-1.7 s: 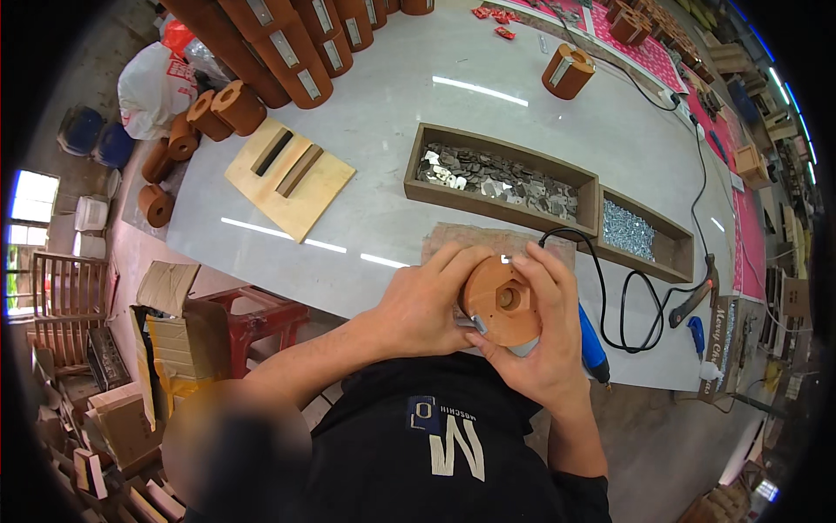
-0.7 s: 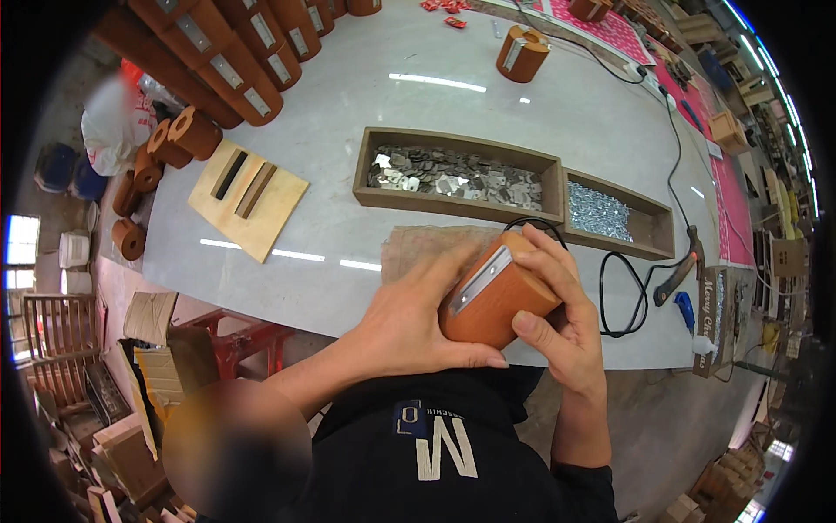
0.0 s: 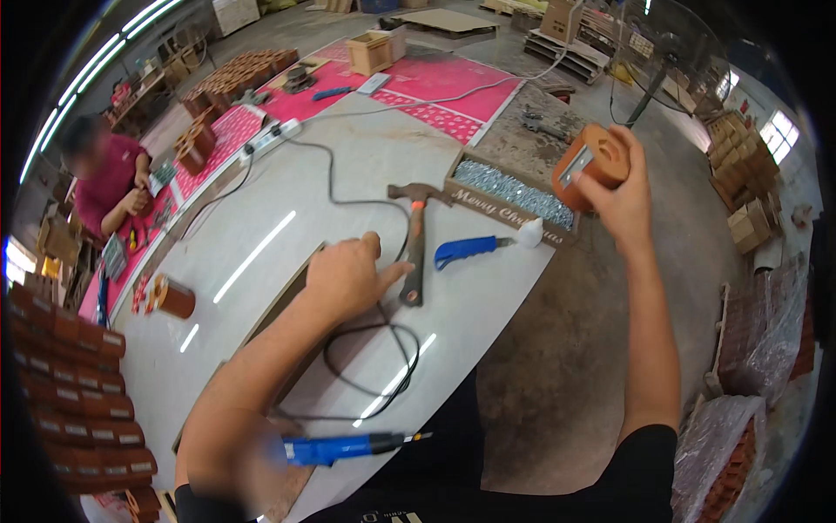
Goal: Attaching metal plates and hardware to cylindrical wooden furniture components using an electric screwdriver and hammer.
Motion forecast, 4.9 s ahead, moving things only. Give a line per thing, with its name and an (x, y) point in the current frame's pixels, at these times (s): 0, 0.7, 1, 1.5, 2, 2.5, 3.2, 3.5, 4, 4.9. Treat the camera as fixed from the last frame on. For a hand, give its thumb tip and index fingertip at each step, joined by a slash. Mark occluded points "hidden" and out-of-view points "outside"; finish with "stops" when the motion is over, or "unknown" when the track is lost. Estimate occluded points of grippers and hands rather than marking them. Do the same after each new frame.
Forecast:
brown wooden cylinder with metal brackets: (590, 167) (554, 165) (553, 166) (554, 170) (552, 166) (554, 169) (553, 169) (551, 168) (597, 236) (254, 522)
claw hammer with orange band: (415, 238) (380, 209) (420, 164) (535, 145) (546, 109) (540, 158) (538, 145) (491, 153) (430, 298) (429, 327)
left hand: (410, 272)/(370, 258) (367, 213)/(356, 216) (430, 177)/(416, 195) (548, 155)/(516, 154) (570, 124)/(542, 116) (549, 167)/(520, 165) (549, 154)/(521, 149) (490, 163)/(469, 166) (432, 326)/(405, 315) outside/(239, 487)
right hand: (572, 176)/(604, 131) (541, 175)/(568, 143) (543, 173)/(568, 143) (543, 175)/(571, 146) (540, 175)/(566, 146) (543, 173)/(567, 146) (541, 175)/(567, 147) (540, 175)/(566, 147) (602, 243)/(629, 198) outside/(227, 491)

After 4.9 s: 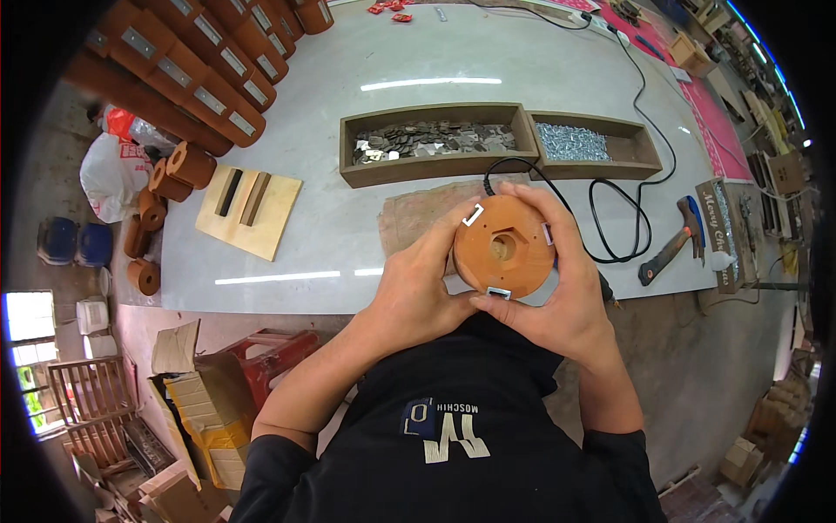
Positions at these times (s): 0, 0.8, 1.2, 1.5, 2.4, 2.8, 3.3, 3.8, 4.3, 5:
brown wooden cylinder with metal brackets: (504, 247) (469, 238) (460, 209) (460, 212) (456, 203) (456, 203) (456, 203) (456, 203) (456, 203) (468, 201)
blue corded electric screwdriver: (601, 282) (601, 282) (542, 244) (540, 251) (688, 256) (606, 226) (615, 255) (566, 218) (535, 240) (549, 266)
flat metal strip with holes: (441, 14) (441, 14) (441, 14) (441, 14) (441, 14) (441, 14) (446, 37) (453, 74) (458, 229) (468, 216)
left hand: (488, 298)/(473, 203) (489, 278)/(456, 228) (456, 253)/(428, 201) (457, 254)/(425, 199) (441, 251)/(420, 196) (421, 120)/(411, 116) (450, 19)/(429, 21) (437, 73)/(433, 78) (442, 235)/(443, 232) (491, 249)/(436, 171)
right hand: (484, 296)/(524, 188) (488, 242)/(498, 200) (546, 266)/(568, 232) (541, 281)/(564, 254) (707, 260)/(716, 203) (568, 208)/(596, 191) (587, 224)/(616, 197) (551, 197)/(561, 185) (524, 252)/(540, 214) (497, 197)/(494, 188)

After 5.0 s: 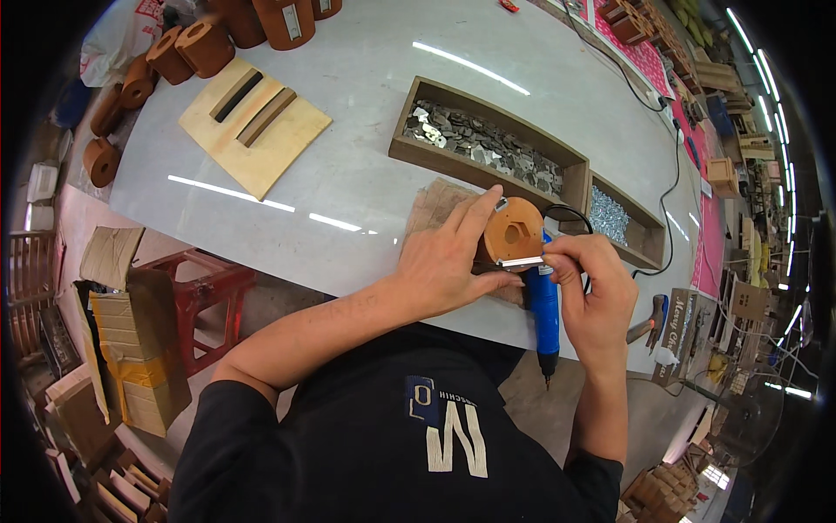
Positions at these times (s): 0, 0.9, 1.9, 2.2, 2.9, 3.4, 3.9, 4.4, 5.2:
flat metal strip with holes: (522, 261) (490, 262) (485, 263) (486, 263) (484, 262) (485, 262) (507, 260) (500, 263) (521, 269)
left hand: (506, 285)/(491, 185) (506, 279)/(496, 193) (508, 278)/(498, 196) (509, 278)/(499, 196) (509, 279)/(500, 196) (510, 283)/(499, 200) (497, 269)/(516, 237) (471, 260)/(488, 252) (462, 259)/(488, 252)
right hand: (552, 254)/(555, 245) (529, 274)/(524, 251) (533, 268)/(530, 252) (533, 268)/(531, 253) (530, 274)/(525, 255) (533, 277)/(516, 253) (521, 264)/(533, 234) (565, 249)/(556, 229) (495, 283)/(521, 257)

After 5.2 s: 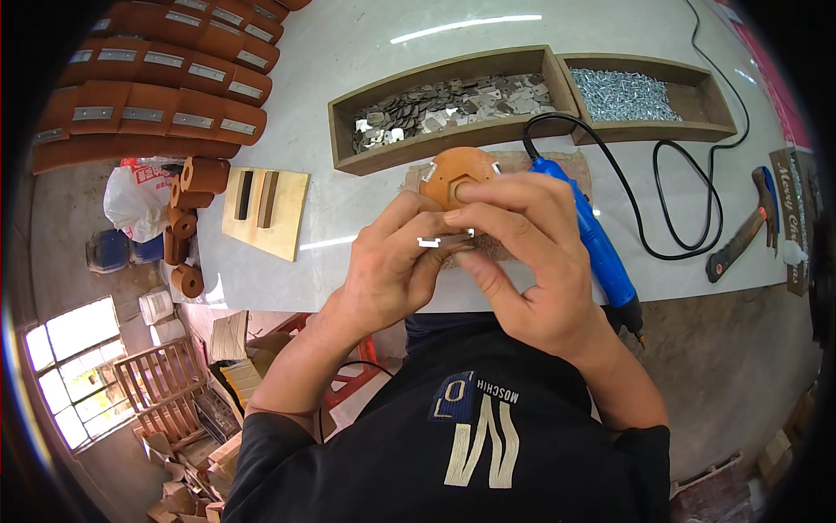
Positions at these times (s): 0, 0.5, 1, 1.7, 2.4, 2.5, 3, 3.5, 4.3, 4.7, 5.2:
brown wooden cylinder with metal brackets: (460, 178) (460, 178) (460, 178) (464, 188) (458, 188) (459, 187) (464, 189) (481, 241) (487, 256) (493, 256) (494, 253)
blue corded electric screwdriver: (597, 248) (597, 248) (597, 248) (597, 248) (597, 248) (597, 248) (597, 248) (597, 248) (597, 248) (597, 248) (577, 235)
flat metal strip with holes: (445, 239) (442, 243) (444, 217) (456, 232) (467, 231) (470, 234) (420, 238) (396, 239) (417, 225) stops
left hand: (442, 241)/(455, 224) (441, 244)/(457, 219) (454, 232)/(447, 213) (444, 241)/(441, 233) (451, 241)/(449, 234) (453, 237)/(451, 230) (410, 239)/(403, 226) (401, 221)/(393, 233) (510, 324)/(472, 196) (514, 326)/(479, 194) (519, 324)/(479, 193)
right hand: (468, 256)/(463, 219) (442, 244)/(449, 231) (480, 231)/(468, 211) (455, 234)/(464, 162) (459, 232)/(461, 163) (458, 231)/(462, 162) (459, 234)/(464, 164) (499, 230)/(494, 169) (670, 201)/(685, 176) (734, 232)/(755, 242) (583, 222)/(608, 187)

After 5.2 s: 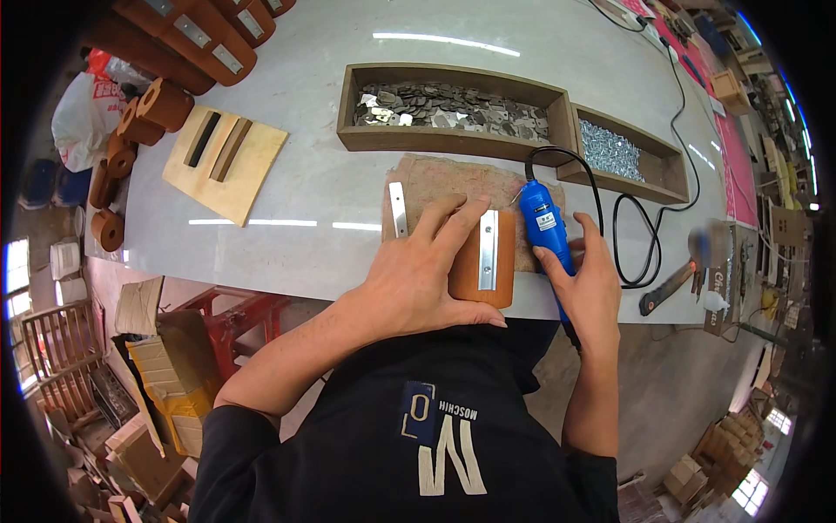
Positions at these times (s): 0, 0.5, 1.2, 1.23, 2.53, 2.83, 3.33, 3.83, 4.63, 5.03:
brown wooden cylinder with metal brackets: (483, 256) (496, 255) (498, 255) (493, 252) (489, 235) (489, 235) (489, 235) (498, 257) stops
blue corded electric screwdriver: (551, 255) (679, 302) (677, 269) (676, 262) (642, 242) (640, 250) (659, 288) (654, 313) stops
left hand: (492, 327)/(481, 198) (514, 322)/(484, 199) (509, 312)/(491, 197) (506, 312)/(487, 198) (532, 356)/(545, 303) (529, 363)/(548, 301) (544, 354)/(551, 274) (503, 322)/(491, 197) stops
right hand: (551, 246)/(578, 221) (735, 299)/(709, 248) (770, 288)/(746, 203) (764, 274)/(737, 189) (688, 245)/(670, 163) (686, 248)/(678, 165) (676, 273)/(661, 179) (709, 322)/(736, 247) (701, 339)/(740, 265) (703, 334)/(737, 253)

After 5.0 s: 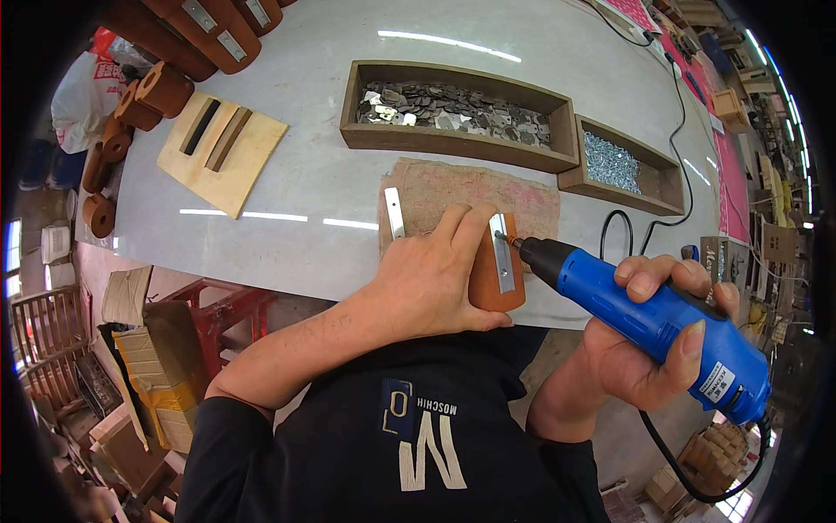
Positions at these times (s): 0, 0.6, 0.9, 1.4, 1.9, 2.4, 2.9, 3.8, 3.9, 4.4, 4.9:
blue corded electric screwdriver: (649, 323) (642, 339) (645, 330) (646, 324) (650, 324) (659, 288) (660, 253) (655, 205) (655, 207) (658, 226) (667, 244)
right hand: (699, 346)/(733, 270) (679, 359)/(716, 294) (692, 330)/(718, 283) (683, 307)/(714, 272) (685, 323)/(721, 258) (675, 312)/(726, 182) (701, 232)/(702, 175) (663, 178)/(667, 104) (659, 176)/(662, 102) (676, 194)/(676, 138) (695, 210)/(697, 156)

